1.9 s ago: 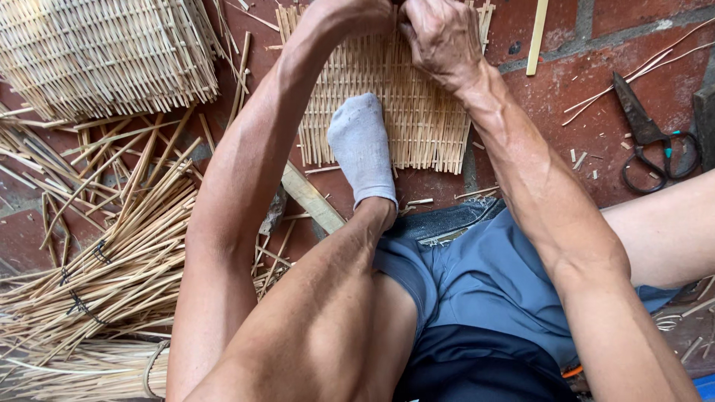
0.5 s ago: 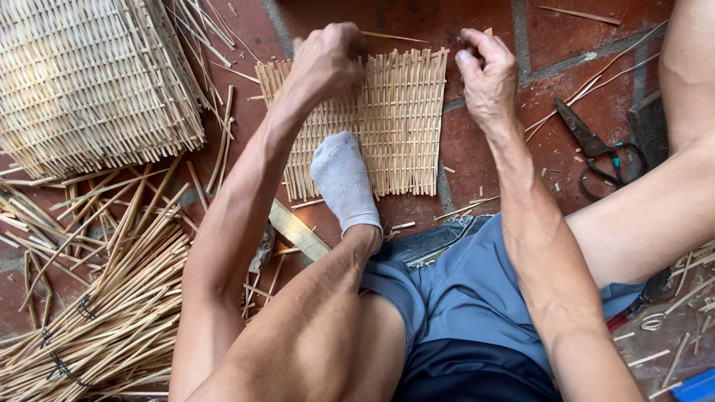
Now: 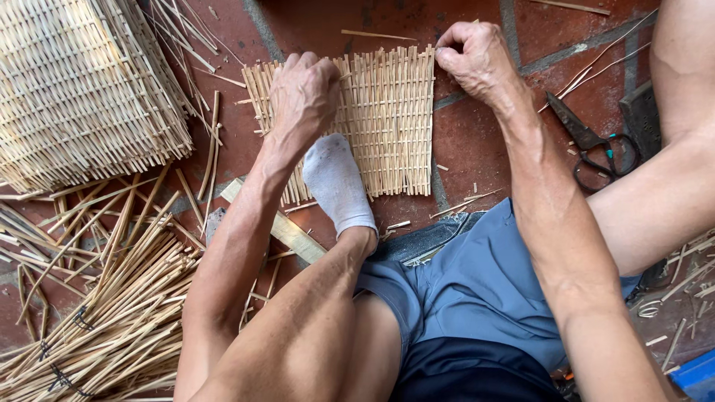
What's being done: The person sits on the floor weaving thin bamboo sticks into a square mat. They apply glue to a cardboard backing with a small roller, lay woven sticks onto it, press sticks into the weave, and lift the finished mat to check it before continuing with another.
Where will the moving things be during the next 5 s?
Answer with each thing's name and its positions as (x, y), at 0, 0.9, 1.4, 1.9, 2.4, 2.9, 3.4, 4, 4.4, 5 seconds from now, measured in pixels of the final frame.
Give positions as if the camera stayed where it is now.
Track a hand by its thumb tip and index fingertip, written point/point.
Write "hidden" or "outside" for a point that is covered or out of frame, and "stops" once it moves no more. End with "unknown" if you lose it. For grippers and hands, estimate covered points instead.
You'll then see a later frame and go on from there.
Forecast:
thin bamboo stick: hidden hidden hidden hidden (280, 113) (274, 116) (264, 99) (274, 101) (280, 102) (281, 102)
left hand: (332, 73)/(329, 82) (331, 61)/(335, 57) (329, 66)/(332, 69) (327, 73)/(332, 75) (366, 73)/(326, 54) (337, 64)/(336, 69) (322, 64)/(330, 70) (357, 65)/(331, 65) (357, 60)/(343, 64) (367, 66)/(342, 65)

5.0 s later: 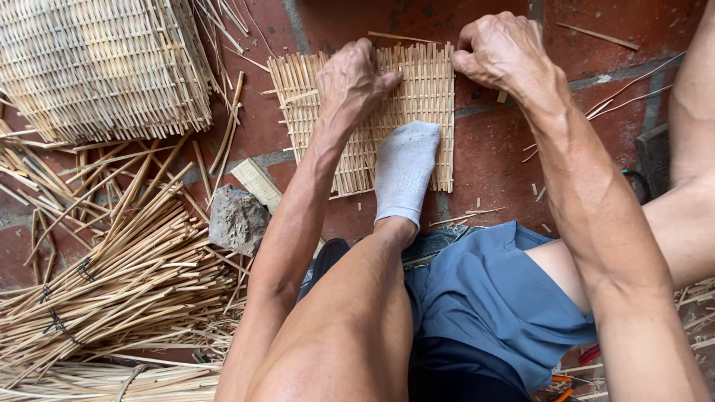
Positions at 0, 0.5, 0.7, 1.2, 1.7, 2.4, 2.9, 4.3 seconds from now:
thin bamboo stick: (304, 96) (303, 96) (306, 107) (312, 110) (309, 107) (305, 102) (305, 96) (298, 89)
left hand: (393, 72)/(369, 68) (383, 71)/(367, 69) (390, 71)/(369, 66) (384, 63)/(367, 75) (354, 73)/(367, 67) (362, 70)/(364, 78) (358, 50)/(367, 58) (383, 72)/(379, 54)
right hand: (472, 51)/(475, 56) (466, 57)/(468, 56) (467, 59)/(470, 58) (466, 63)/(466, 61) (473, 66)/(467, 60) (491, 62)/(487, 69) (449, 44)/(445, 51) (478, 66)/(472, 74)

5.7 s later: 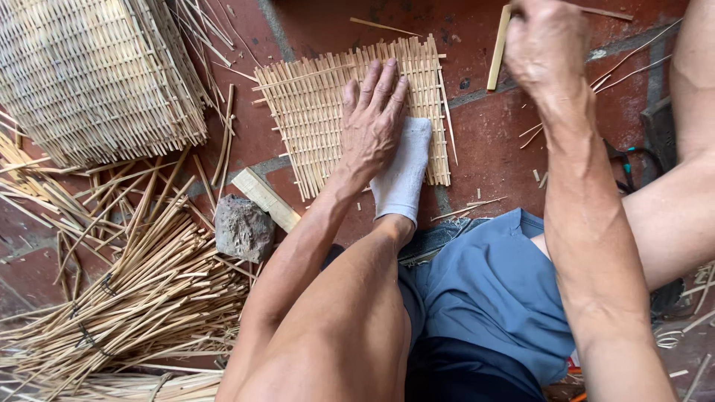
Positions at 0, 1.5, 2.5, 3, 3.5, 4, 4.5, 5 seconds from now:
small woven bamboo mat: (355, 117) (372, 107) (378, 126) (378, 125) (380, 123) (378, 127) (381, 121) (370, 126)
flat wide bamboo strip: (498, 47) (384, 101) (344, 43) (352, 38) (392, 24) (393, 40) (445, 75) (445, 75)
thin bamboo stick: (313, 74) (313, 74) (313, 74) (313, 74) (313, 74) (313, 74) (313, 74) (384, 46)
left hand: (390, 107)/(403, 75) (392, 126)/(405, 88) (408, 140)/(424, 101) (413, 146)/(424, 101) (420, 140)/(442, 101) (418, 142)/(439, 106) (426, 151)/(426, 115) (317, 88)/(321, 74)
right hand: (514, 22)/(501, 22) (445, 53)/(441, 48) (410, 1)/(408, 22) (408, 16)/(407, 37) outside (435, 13)/(434, 24) (483, 34)/outside (402, 55)/(394, 54)

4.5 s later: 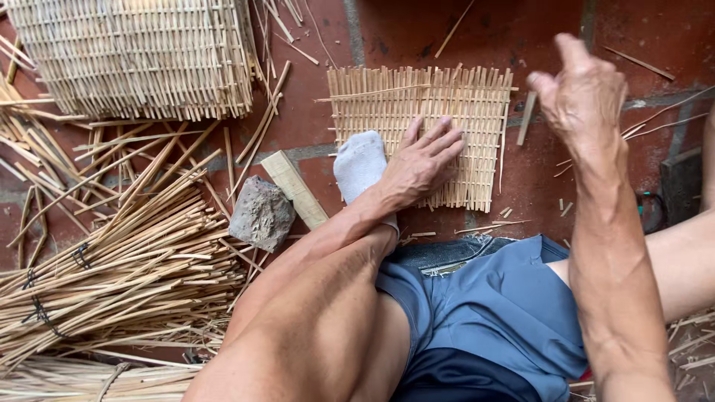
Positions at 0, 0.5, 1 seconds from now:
thin bamboo stick: (374, 93) (474, 65) (479, 80)
left hand: (454, 170)/(462, 135) (372, 90)/(382, 77) (419, 82)/(417, 89)
right hand: (535, 72)/(549, 42) (461, 76)/(453, 72) (461, 82)/(456, 80)

